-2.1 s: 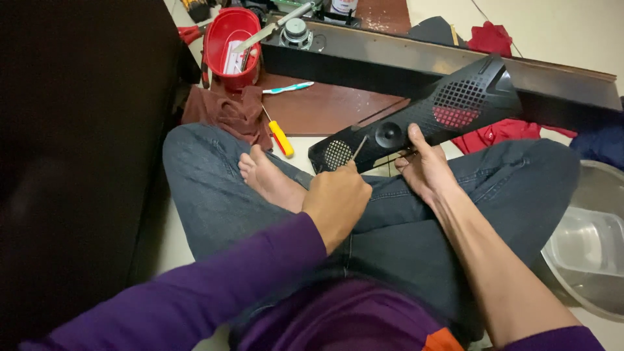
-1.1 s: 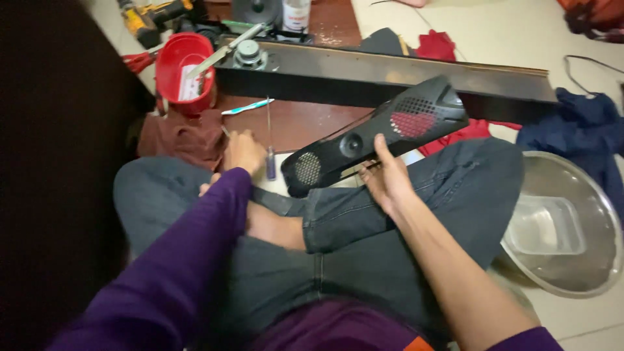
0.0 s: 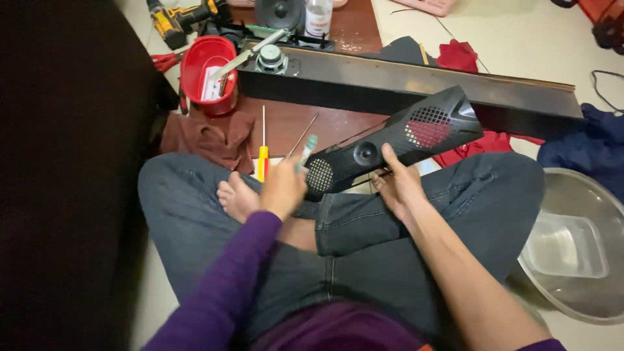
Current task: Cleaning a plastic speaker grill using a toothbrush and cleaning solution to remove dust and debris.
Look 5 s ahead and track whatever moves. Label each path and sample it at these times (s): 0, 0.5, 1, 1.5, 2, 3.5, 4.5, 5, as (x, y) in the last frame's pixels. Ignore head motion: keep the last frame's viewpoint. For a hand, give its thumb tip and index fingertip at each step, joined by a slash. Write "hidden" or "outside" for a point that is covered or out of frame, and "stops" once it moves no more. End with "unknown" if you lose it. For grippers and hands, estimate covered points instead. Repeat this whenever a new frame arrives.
black plastic speaker grill: (388, 144) (387, 152) (391, 154) (395, 158) stops
teal and white toothbrush: (301, 163) (323, 174) (329, 179) (347, 179) (343, 184) (359, 198) (338, 205) (346, 189)
left hand: (303, 169)/(302, 161) (322, 182)/(322, 170) (332, 180)/(336, 168) (343, 183)/(345, 167) (347, 187)/(348, 172) (356, 206)/(354, 191) (345, 208)/(343, 196) (348, 196)/(346, 186)
right hand: (385, 146)/(389, 151) (384, 153)/(389, 158) (386, 153)/(390, 162) (385, 159)/(393, 171) (385, 163)/(395, 176) (387, 161)/(402, 179) (389, 160)/(403, 179) (389, 160)/(398, 177)

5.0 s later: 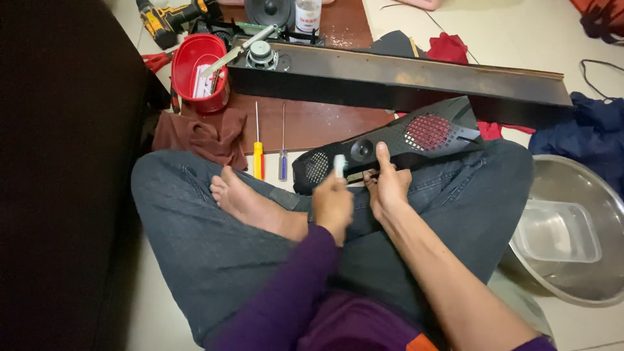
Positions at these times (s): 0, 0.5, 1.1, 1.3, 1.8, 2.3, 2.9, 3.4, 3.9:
teal and white toothbrush: (337, 178) (356, 173) (341, 172) (332, 165) (342, 171) (329, 166) (326, 169) (342, 160) (319, 169)
left hand: (339, 185)/(337, 175) (345, 178)/(347, 167) (336, 175)/(346, 162) (337, 168)/(342, 153) (339, 175)/(342, 162) (330, 171)/(333, 159) (328, 173)/(330, 162) (339, 163)/(341, 150) (323, 172)/(325, 156)

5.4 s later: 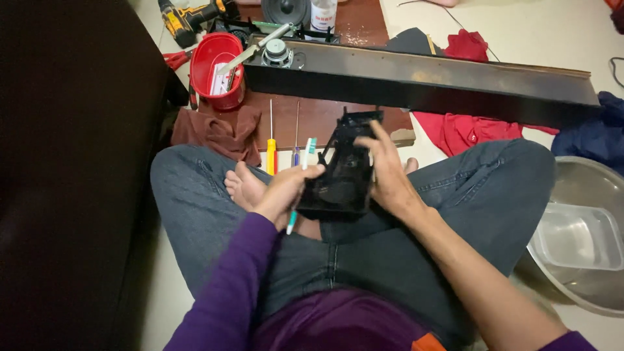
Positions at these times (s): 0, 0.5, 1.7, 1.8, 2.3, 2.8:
teal and white toothbrush: (301, 185) (321, 178) (280, 167) (289, 165) (301, 170) (302, 174)
left hand: (335, 166)/(328, 168) (333, 178)/(329, 178) (283, 173)/(289, 171) (291, 170)/(300, 164) (298, 181)/(311, 179) (304, 179)/(317, 177)
right hand: (363, 171)/(356, 147) (371, 159)/(398, 157) (367, 179)/(360, 155) stops

